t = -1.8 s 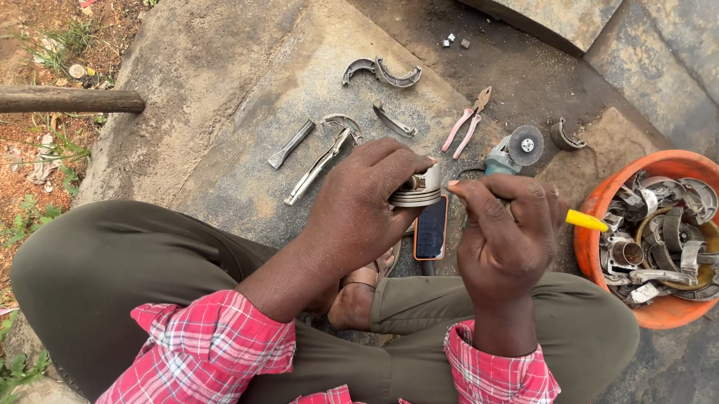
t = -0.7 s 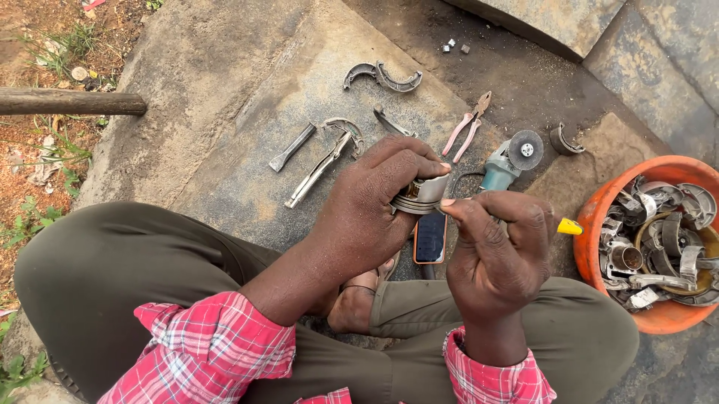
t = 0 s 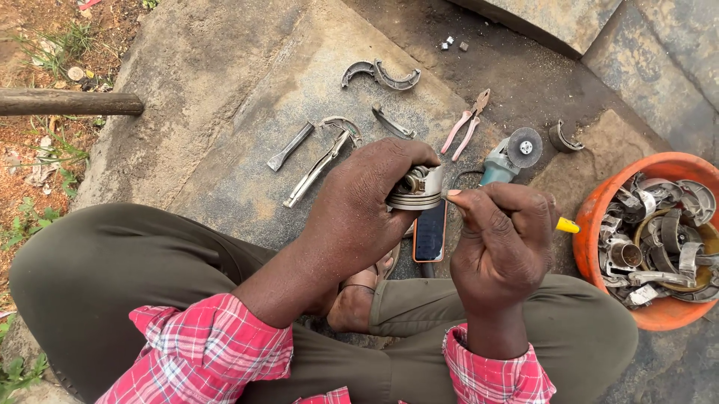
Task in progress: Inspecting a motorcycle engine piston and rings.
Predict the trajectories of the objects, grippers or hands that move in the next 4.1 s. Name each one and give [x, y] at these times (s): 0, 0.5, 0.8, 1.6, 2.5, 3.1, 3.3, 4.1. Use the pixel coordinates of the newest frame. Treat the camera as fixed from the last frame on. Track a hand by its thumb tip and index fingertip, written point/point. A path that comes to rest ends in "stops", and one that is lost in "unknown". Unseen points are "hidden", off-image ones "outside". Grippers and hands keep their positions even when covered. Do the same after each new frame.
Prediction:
yellow utility knife: [566, 226] [569, 227] [570, 228] [577, 228] [574, 229] [568, 227] [579, 222] [546, 195]
left hand: [428, 202]/[433, 158] [440, 208]/[447, 160] [440, 212]/[450, 168] [437, 208]/[445, 163] [433, 205]/[439, 161] [434, 214]/[446, 166] [429, 208]/[444, 155] [429, 213]/[405, 194]
right hand: [454, 200]/[454, 191] [470, 196]/[473, 193] [468, 202]/[473, 195] [461, 210]/[460, 199] [460, 201]/[459, 195] [447, 210]/[446, 202] [454, 207]/[451, 198] [441, 216]/[435, 207]

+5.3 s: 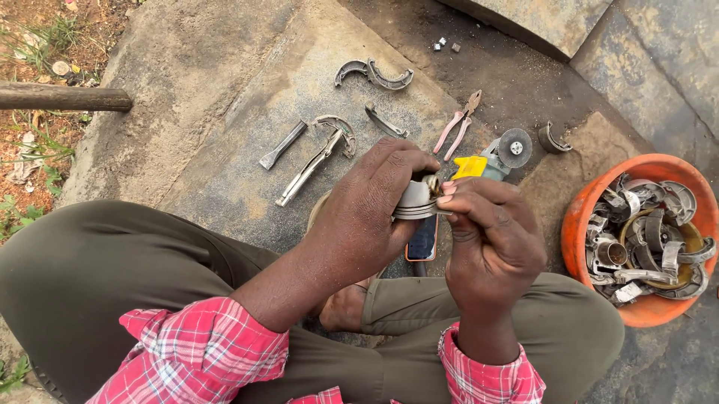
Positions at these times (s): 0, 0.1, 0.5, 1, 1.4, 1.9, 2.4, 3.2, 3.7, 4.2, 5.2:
metal piston with rings: [417, 199] [416, 199] [416, 195] [424, 199] [421, 199] [418, 202] [418, 198] [437, 199] [434, 201] [421, 191] [415, 183]
yellow utility knife: [469, 168] [487, 163] [471, 175] [506, 173] [511, 176] [520, 172] [506, 172] [477, 177] [512, 170] [515, 170] [503, 170]
left hand: [424, 210]/[432, 161] [425, 210]/[429, 162] [412, 211]/[429, 162] [422, 215]/[435, 171] [423, 216]/[429, 176] [420, 218]/[426, 180] [412, 217]/[419, 184] [429, 208]/[429, 198] [419, 208]/[429, 172] [423, 209]/[425, 173] [413, 208]/[416, 157]
right hand: [444, 200]/[448, 196] [442, 204]/[446, 200] [437, 203]/[442, 195] [447, 204]/[454, 200] [449, 207]/[452, 199] [438, 214]/[441, 207] [445, 205]/[450, 197] [471, 201]/[480, 196] [468, 210]/[477, 203] [453, 207]/[463, 199] [449, 205]/[457, 202]

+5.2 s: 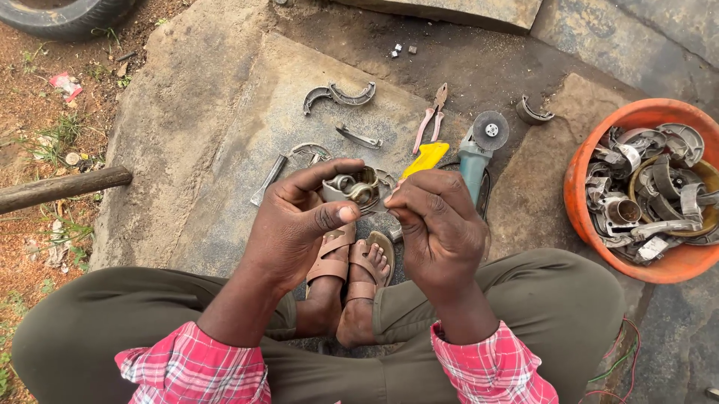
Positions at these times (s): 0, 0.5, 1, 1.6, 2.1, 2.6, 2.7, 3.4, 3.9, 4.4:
metal piston with rings: [352, 191] [353, 192] [361, 191] [352, 198] [360, 199] [365, 199] [359, 195] [360, 182] [362, 184] [356, 184]
left hand: [354, 214]/[357, 166] [347, 208]/[354, 167] [350, 203]/[355, 160] [347, 212]/[349, 169] [352, 210]/[354, 172] [354, 210]/[355, 170] [347, 208]/[351, 170] [351, 200]/[353, 159] stops

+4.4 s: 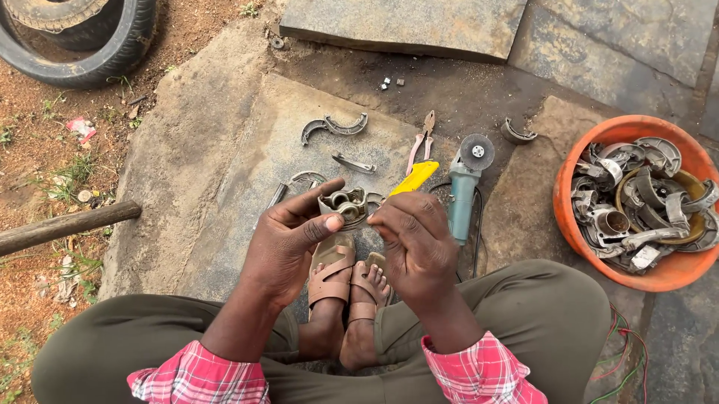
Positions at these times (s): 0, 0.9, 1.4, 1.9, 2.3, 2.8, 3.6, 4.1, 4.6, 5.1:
yellow utility knife: [413, 178] [413, 183] [406, 183] [398, 191] [403, 184] [391, 188] [398, 190] [405, 181] [406, 183] [405, 189]
left hand: [338, 221]/[339, 184] [344, 226]/[343, 186] [329, 214]/[340, 181] [335, 219]/[341, 187] [310, 215]/[336, 183] [325, 223]/[341, 189] [324, 221]/[355, 194] [350, 230]/[355, 191] [338, 221]/[347, 194] [352, 222]/[349, 181]
right hand: [371, 220]/[378, 214] [366, 226]/[370, 218] [376, 217]/[380, 208] [371, 221]/[377, 213] [388, 219]/[394, 210] [373, 226]/[380, 217] [389, 213]/[393, 204] [363, 233]/[368, 223] [384, 218]/[387, 209] [374, 228]/[377, 219]

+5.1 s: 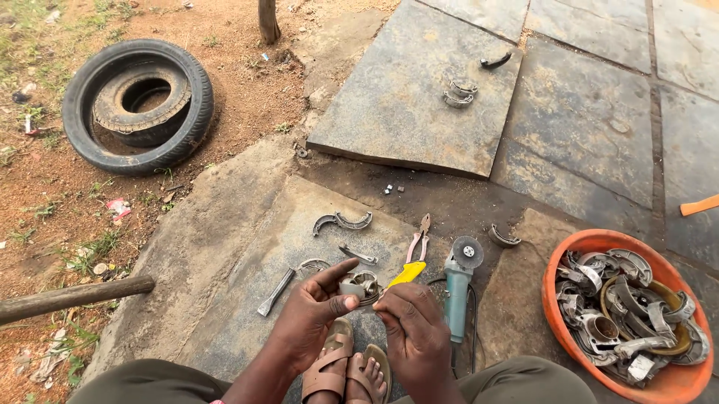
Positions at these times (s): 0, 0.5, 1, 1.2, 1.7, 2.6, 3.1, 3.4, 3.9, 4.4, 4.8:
left hand: [358, 301]/[356, 265] [354, 299]/[365, 270] [359, 299]/[363, 273] [353, 293]/[361, 266] [348, 285]/[360, 261] [349, 291]/[355, 265] [334, 281]/[355, 266] [343, 282]/[348, 263] [343, 293]/[357, 266] [355, 302]/[358, 260] [351, 292]/[357, 262]
right hand: [379, 306]/[382, 298] [391, 298]/[394, 291] [376, 311]/[378, 301] [386, 299]/[388, 292] [377, 303]/[378, 295] [379, 294]/[384, 286] [381, 289]/[384, 281] [371, 301]/[373, 293] [381, 296]/[380, 286] [371, 302]/[373, 293] [374, 303]/[374, 294]

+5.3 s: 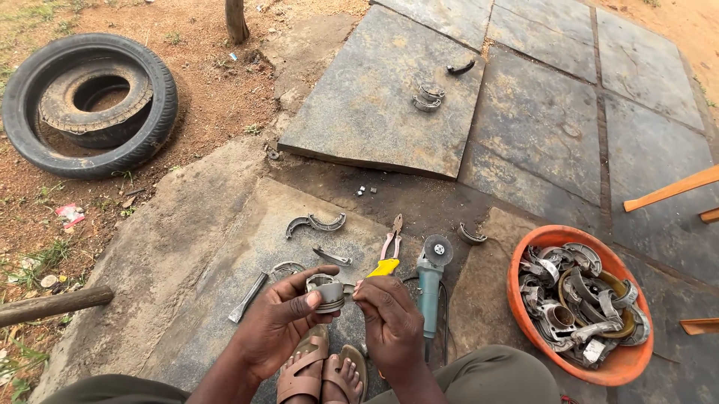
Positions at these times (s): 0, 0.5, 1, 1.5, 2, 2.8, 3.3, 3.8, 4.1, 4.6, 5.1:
metal piston with rings: [326, 293] [332, 289] [327, 295] [332, 292] [326, 300] [329, 291] [332, 298] [322, 298] [320, 303] [336, 290] [341, 293]
yellow utility knife: [383, 268] [380, 274] [381, 268] [377, 270] [381, 275] [388, 262] [389, 263] [377, 263] [382, 265] [374, 288] hidden
left hand: [319, 291]/[334, 271] [316, 289]/[336, 272] [324, 300]/[317, 279] [321, 300]/[337, 274] [331, 312]/[335, 278] [326, 297]/[336, 276] [324, 294]/[344, 283] [334, 297]/[331, 292] [333, 299]/[327, 300] [316, 279]/[334, 280] [320, 284]/[345, 275]
right hand: [357, 298]/[359, 292] [360, 295]/[361, 288] [351, 304]/[353, 297] [360, 296]/[361, 288] [350, 308]/[353, 299] [350, 300]/[354, 291] [356, 295]/[358, 288] [348, 313]/[344, 299] [346, 315]/[339, 300] [379, 290]/[383, 285] [366, 303]/[367, 295]

